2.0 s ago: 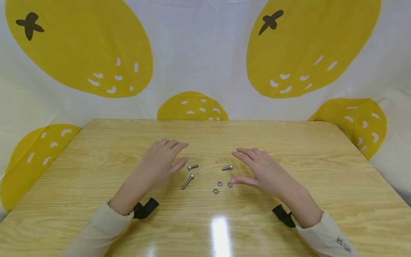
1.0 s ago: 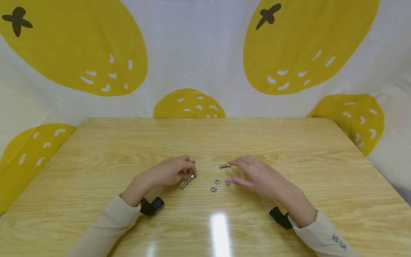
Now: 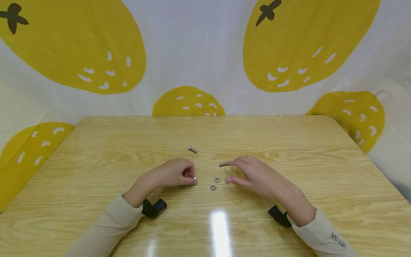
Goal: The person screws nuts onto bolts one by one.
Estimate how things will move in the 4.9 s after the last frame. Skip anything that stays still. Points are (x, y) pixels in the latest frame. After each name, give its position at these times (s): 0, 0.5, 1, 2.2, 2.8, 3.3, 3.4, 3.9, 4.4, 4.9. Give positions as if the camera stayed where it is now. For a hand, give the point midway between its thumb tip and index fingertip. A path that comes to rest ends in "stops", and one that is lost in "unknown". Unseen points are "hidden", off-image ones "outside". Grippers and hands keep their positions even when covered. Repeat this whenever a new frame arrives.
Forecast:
long silver bolt: (192, 181) (191, 181) (190, 182) (196, 156) (196, 156) (197, 155) (197, 155) (199, 154) (206, 153) (207, 153)
silver hex nut: (213, 187) (213, 187) (213, 187) (212, 186) hidden hidden hidden (220, 157) (220, 153) (218, 152)
left hand: (193, 183) (190, 182) (189, 175) (189, 160) (190, 157) (190, 156) (191, 156) (193, 155) (199, 156) (200, 155)
right hand: (227, 173) (227, 174) (226, 174) (208, 189) (210, 187) (210, 189) (211, 186) (221, 159) (221, 151) (219, 151)

